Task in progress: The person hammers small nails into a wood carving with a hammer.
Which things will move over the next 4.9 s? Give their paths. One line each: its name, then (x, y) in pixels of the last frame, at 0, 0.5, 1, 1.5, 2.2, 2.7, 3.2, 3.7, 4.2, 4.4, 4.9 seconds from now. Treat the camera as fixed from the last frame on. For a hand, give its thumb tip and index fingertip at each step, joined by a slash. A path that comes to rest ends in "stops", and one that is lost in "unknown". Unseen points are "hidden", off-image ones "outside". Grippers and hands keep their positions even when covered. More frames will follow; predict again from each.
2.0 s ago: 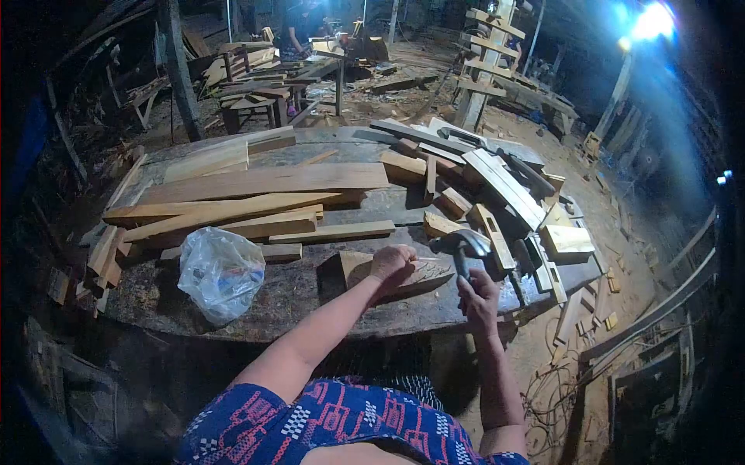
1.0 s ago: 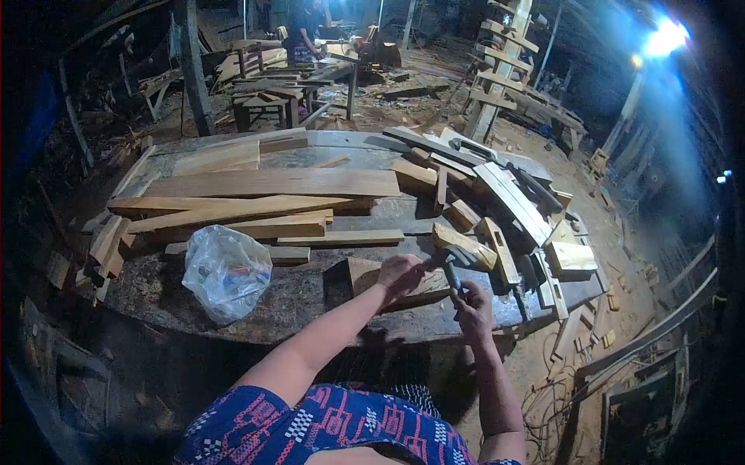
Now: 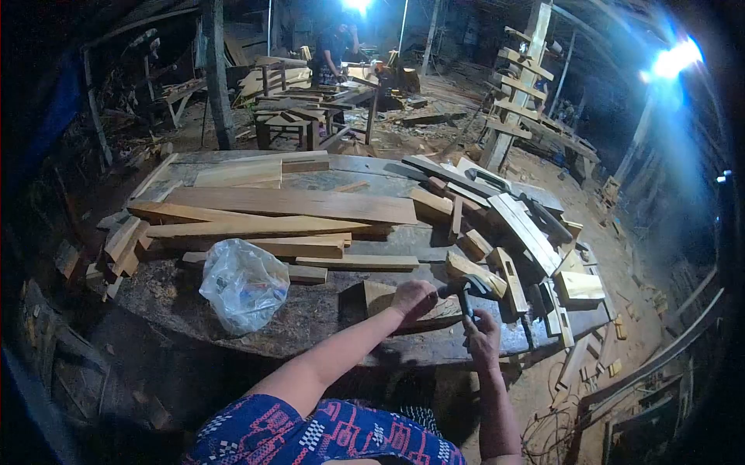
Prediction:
claw hammer with dark handle: (466, 305) (464, 303) (459, 305) (462, 304) (461, 305) (467, 306) (498, 330) stops
thin wooden stick: hidden hidden hidden hidden hidden hidden (444, 296) (413, 296) hidden hidden hidden
left hand: (433, 295)/(431, 295) (433, 297)/(428, 293) (432, 300)/(425, 298) (433, 299)/(427, 296) (432, 300)/(425, 299) (432, 301)/(427, 299) (436, 302)/(425, 297) (405, 289)/(412, 297) (227, 287)/(232, 289) (204, 285)/(200, 287) (251, 292)/(254, 299)
right hand: (465, 319)/(466, 316) (463, 319)/(465, 314) (461, 321)/(464, 314) (460, 319)/(465, 310) (461, 322)/(464, 314) (470, 318)/(471, 312) (498, 333)/(505, 326) (472, 327)/(482, 313) (419, 349)/(418, 338) (422, 346)/(420, 334) (309, 349)/(302, 321)

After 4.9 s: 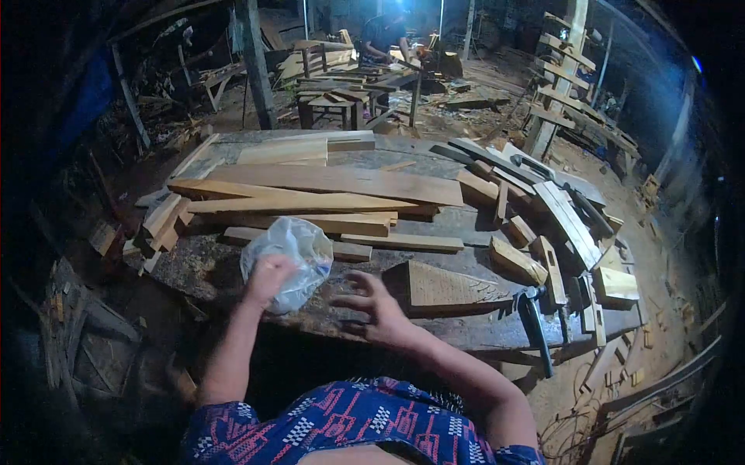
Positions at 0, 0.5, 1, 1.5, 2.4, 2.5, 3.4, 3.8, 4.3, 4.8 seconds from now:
translucent plastic bag of nails: (291, 260) (306, 266) (316, 259) (312, 258) (312, 260) (313, 258) (303, 262) stops
left hand: (292, 264)/(295, 272) (276, 254)/(283, 257) (291, 261)/(301, 258) (313, 268)/(312, 253) (302, 253)/(303, 245) (303, 261)/(303, 256) (319, 269)/(321, 252) (319, 272)/(325, 257) (313, 266)/(317, 254) (300, 261)/(304, 262)
right hand: (347, 324)/(342, 296) (330, 288)/(328, 270) (333, 294)/(338, 251) (338, 304)/(346, 256) (331, 312)/(343, 258) (330, 310)/(344, 256) (336, 316)/(344, 268) (337, 318)/(342, 275) (337, 317)/(341, 276) (336, 307)/(345, 264)

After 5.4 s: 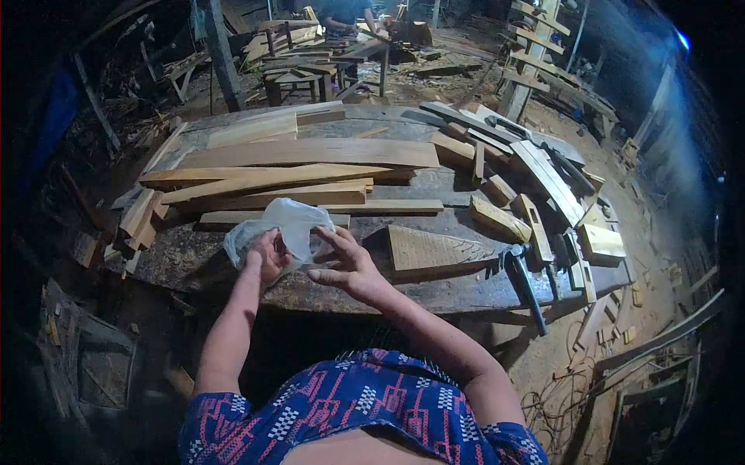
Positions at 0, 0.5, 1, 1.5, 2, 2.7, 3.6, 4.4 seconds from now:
claw hammer with dark handle: (523, 282) (523, 282) (523, 282) (523, 282) (523, 282) (523, 282) (526, 272) (529, 267)
translucent plastic bag of nails: (283, 234) (289, 257) (263, 253) stops
thin wooden stick: hidden hidden hidden hidden (449, 302) (470, 275) (469, 241) (473, 241)
left hand: (273, 228)/(284, 232) (240, 249)/(248, 255) (343, 254)/(361, 256) (393, 266)/(417, 275) (448, 303)/(451, 300) (457, 268)/(458, 270) (454, 238)/(451, 239) (460, 242)/(458, 243)
right hand: (313, 276)/(318, 228) (329, 293)/(327, 263) (361, 271)/(366, 250) (403, 290)/(406, 279) (453, 297)/(457, 301) (500, 278)/(504, 271) (524, 275)/(530, 277) (528, 270)/(530, 281)

